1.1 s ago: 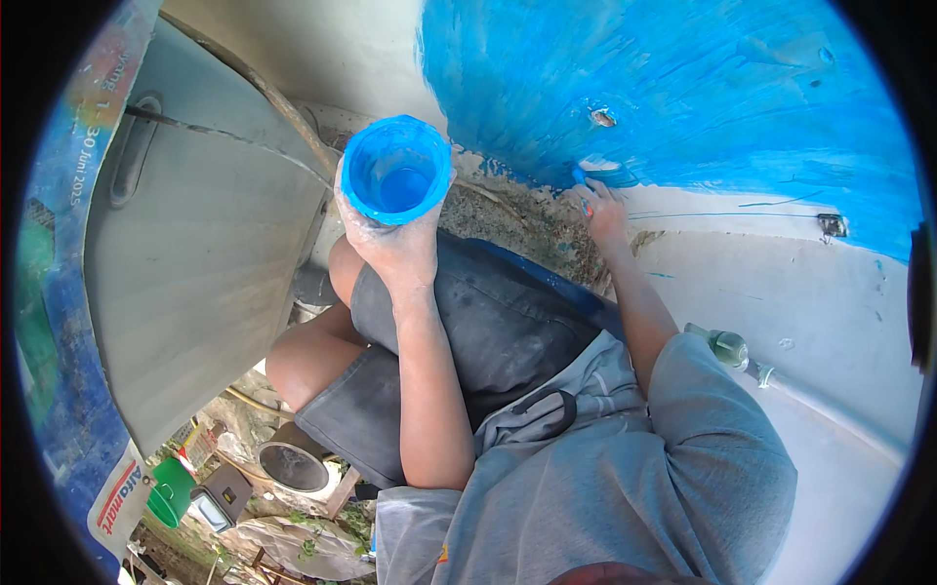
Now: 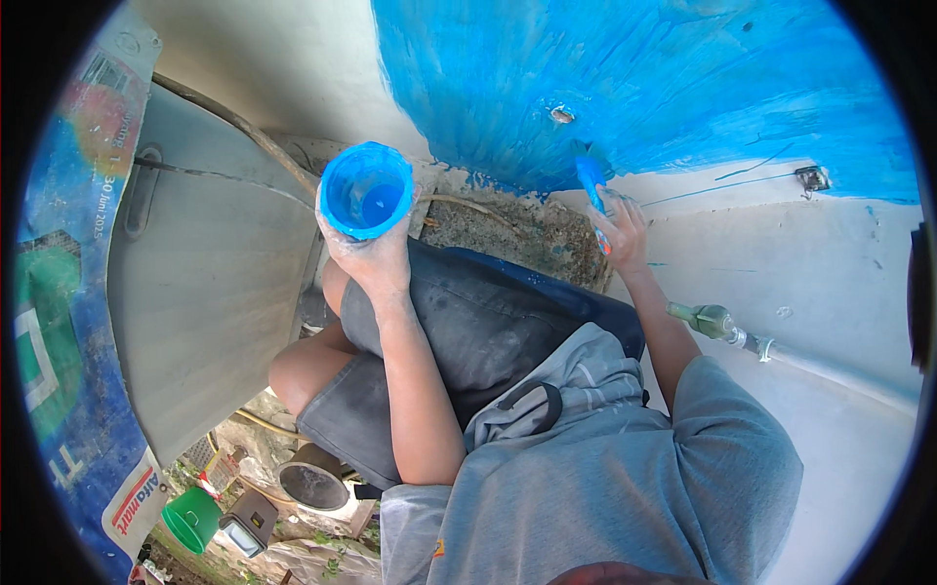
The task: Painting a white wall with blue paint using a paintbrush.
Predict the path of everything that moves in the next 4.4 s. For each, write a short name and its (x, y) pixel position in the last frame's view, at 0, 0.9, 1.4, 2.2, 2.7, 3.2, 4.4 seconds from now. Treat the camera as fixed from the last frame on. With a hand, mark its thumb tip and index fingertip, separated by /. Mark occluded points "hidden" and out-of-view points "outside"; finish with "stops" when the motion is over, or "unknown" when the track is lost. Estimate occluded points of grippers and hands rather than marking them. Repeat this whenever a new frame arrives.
blue paintbrush: (593, 190) (568, 225) (559, 206) (625, 197) (595, 202) (598, 206) (625, 210)
left hand: (415, 188)/(335, 171) (418, 200)/(337, 181) (422, 211)/(349, 182) (421, 204)/(340, 182) stops
right hand: (596, 220)/(587, 204) (577, 243)/(568, 233) (570, 225)/(556, 211) (632, 224)/(623, 207) (603, 220)/(595, 206) (604, 225)/(599, 214) (629, 227)/(624, 215)

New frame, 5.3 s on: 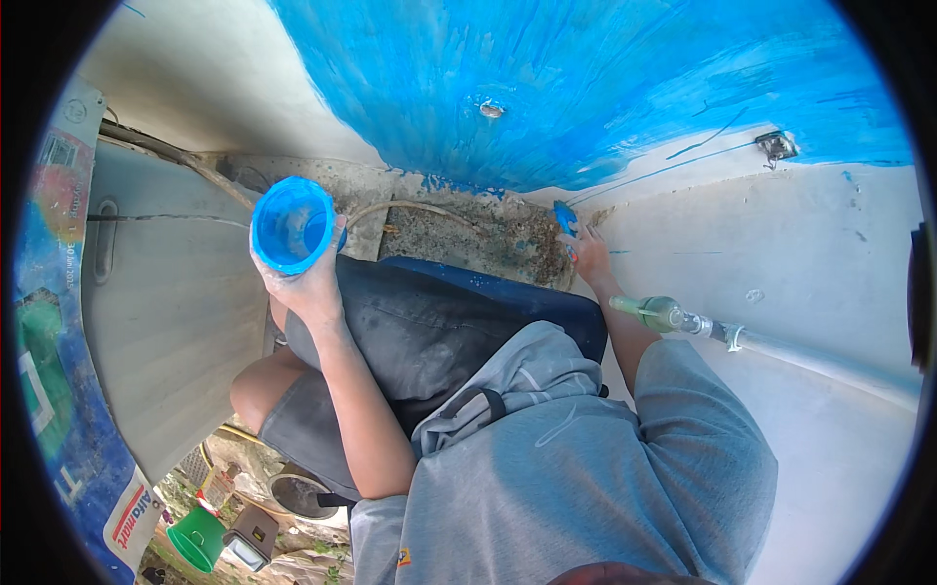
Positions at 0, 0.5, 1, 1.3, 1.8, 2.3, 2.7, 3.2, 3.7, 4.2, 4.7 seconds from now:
blue paintbrush: (568, 225) (539, 205) (587, 219) (614, 198) (620, 199) (638, 185) (676, 187) (594, 212) (671, 168) (597, 181) (571, 211)
right hand: (572, 246)/(560, 233) (549, 229)/(535, 215) (594, 243)/(585, 226) (614, 228)/(604, 213) (613, 232)/(605, 216) (619, 224)/(615, 212) (652, 218)/(649, 213) (591, 239)/(588, 228) (645, 204)/(643, 192) (587, 219)/(582, 210) (568, 233)/(563, 225)

